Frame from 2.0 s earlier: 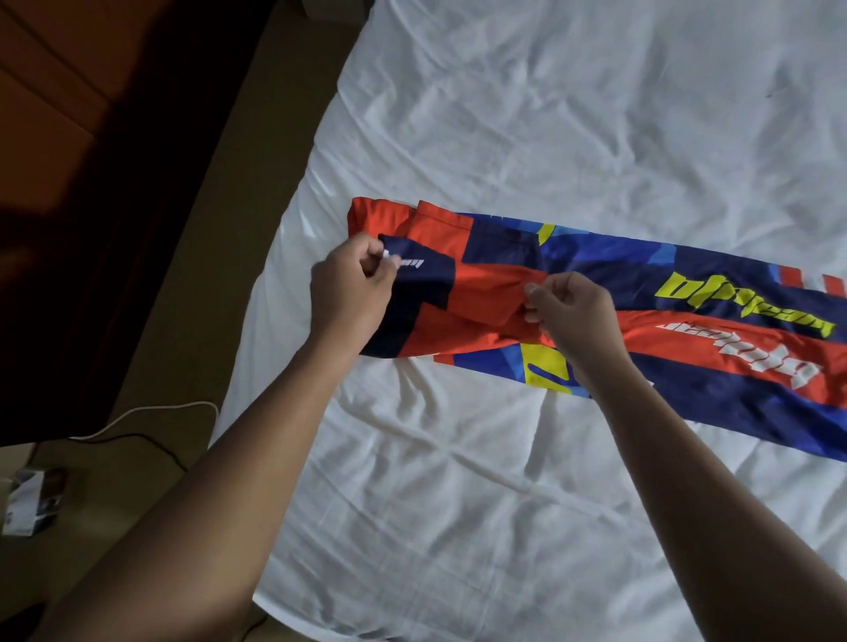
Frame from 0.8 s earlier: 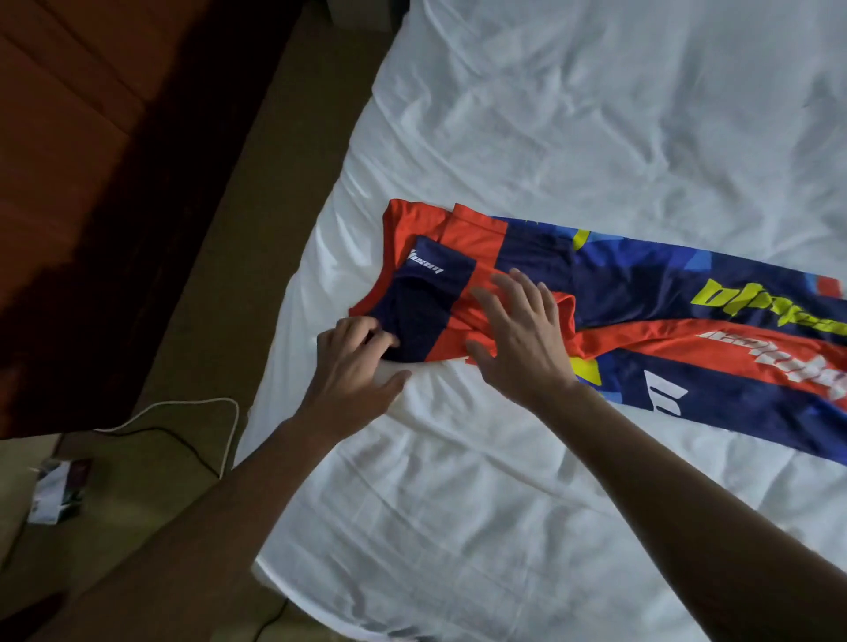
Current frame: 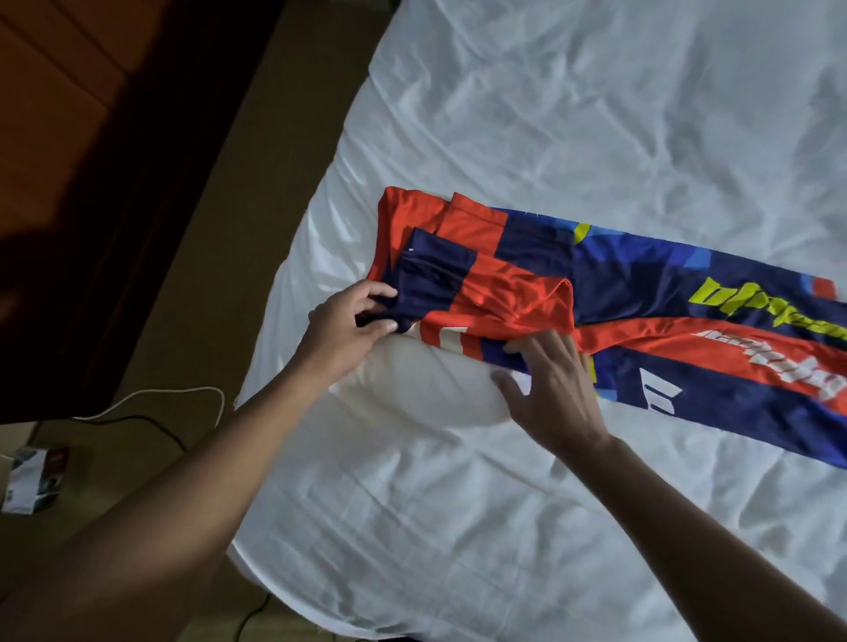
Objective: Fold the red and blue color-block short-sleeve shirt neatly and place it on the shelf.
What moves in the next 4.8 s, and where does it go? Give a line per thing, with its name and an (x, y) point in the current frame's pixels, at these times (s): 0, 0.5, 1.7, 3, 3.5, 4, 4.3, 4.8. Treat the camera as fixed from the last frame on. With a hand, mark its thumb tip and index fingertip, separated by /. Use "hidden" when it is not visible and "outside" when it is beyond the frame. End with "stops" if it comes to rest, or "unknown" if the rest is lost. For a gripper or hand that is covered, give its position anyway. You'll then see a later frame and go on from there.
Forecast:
red and blue color-block shirt: (622, 318) (619, 328) (610, 323) (681, 335) (596, 320) (544, 317) (535, 306) (588, 303)
left hand: (393, 325)/(395, 297) (392, 335)/(388, 312) (585, 359)/(597, 311) outside (653, 371)/(647, 373) (607, 397)/(604, 373) (759, 437)/(733, 410) (730, 386)/(734, 379)
right hand: (504, 373)/(514, 354) (520, 388)/(523, 379) (637, 346)/(657, 304) outside (681, 241)/(672, 235) (711, 252)/(702, 236) (721, 267)/(725, 266) (744, 214)/(742, 206)

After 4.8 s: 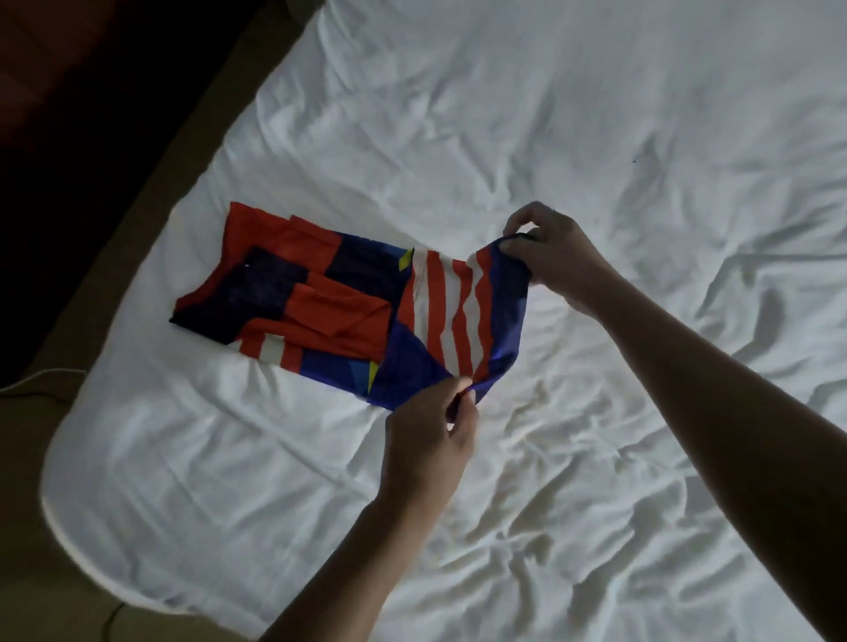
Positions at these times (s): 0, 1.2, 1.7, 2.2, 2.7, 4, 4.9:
red and blue color-block shirt: (360, 311) (261, 281) (273, 261) (361, 391) (372, 391) (456, 453) (456, 445)
left hand: (464, 394)/(472, 389) (164, 287)/(165, 297) (219, 324)/(208, 304) (343, 474)/(340, 452) (283, 360)/(273, 361) (382, 448)/(359, 452) (409, 407)/(396, 418)
right hand: (510, 248)/(508, 240) (250, 215)/(256, 209) (394, 247)/(370, 228) (491, 437)/(466, 389) (374, 477)/(396, 466) (510, 527)/(512, 526) (532, 470)/(523, 483)

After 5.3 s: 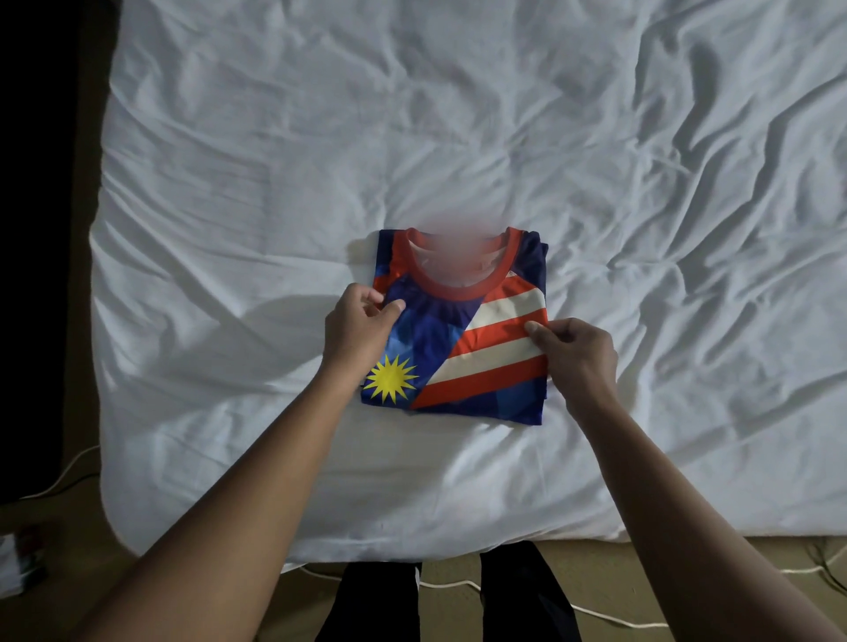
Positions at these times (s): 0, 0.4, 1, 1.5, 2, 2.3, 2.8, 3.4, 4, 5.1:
left hand: (397, 302)/(380, 308) (403, 280)/(386, 291) (401, 301)/(378, 308) (395, 266)/(374, 275) (383, 310)/(372, 322) (389, 334)/(375, 350) (381, 351)/(360, 356) (391, 341)/(381, 351) (393, 276)/(374, 303) (396, 327)/(371, 283)
right hand: (532, 320)/(537, 334) (533, 307)/(527, 327) (533, 312)/(537, 326) (523, 284)/(537, 295) (534, 339)/(541, 370) (535, 355)/(529, 381) (526, 373)/(536, 383) (525, 368)/(540, 373) (537, 306)/(554, 314) (530, 333)/(560, 289)

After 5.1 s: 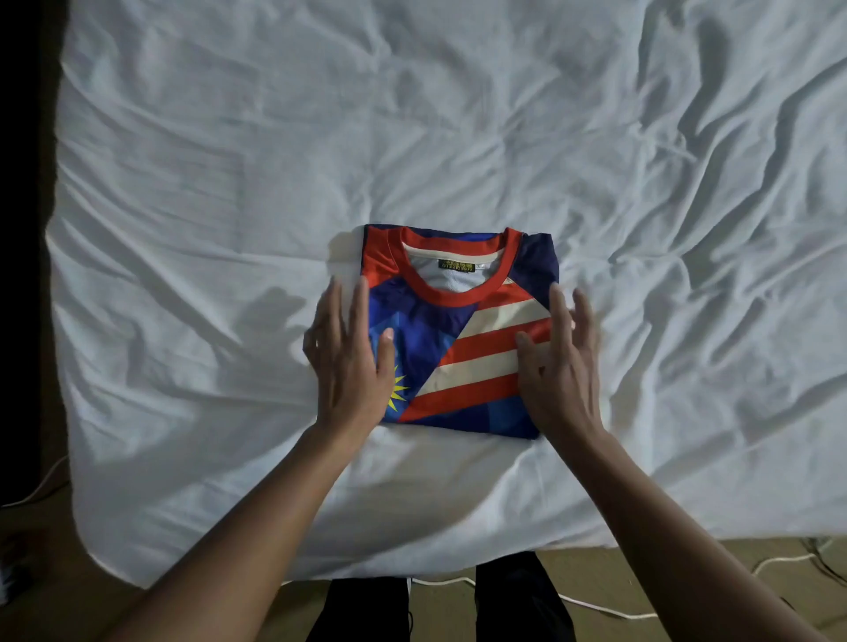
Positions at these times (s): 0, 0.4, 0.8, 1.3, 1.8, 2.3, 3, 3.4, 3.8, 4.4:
red and blue color-block shirt: (458, 331) (454, 331) (460, 346) (262, 610) outside hidden hidden hidden outside outside
left hand: (384, 331)/(356, 284) (381, 340)/(397, 322) (359, 349)/(367, 295) outside outside unknown
right hand: (527, 335)/(559, 287) (510, 352)/(514, 321) (558, 346)/(549, 290) (482, 451)/(419, 345) outside unknown

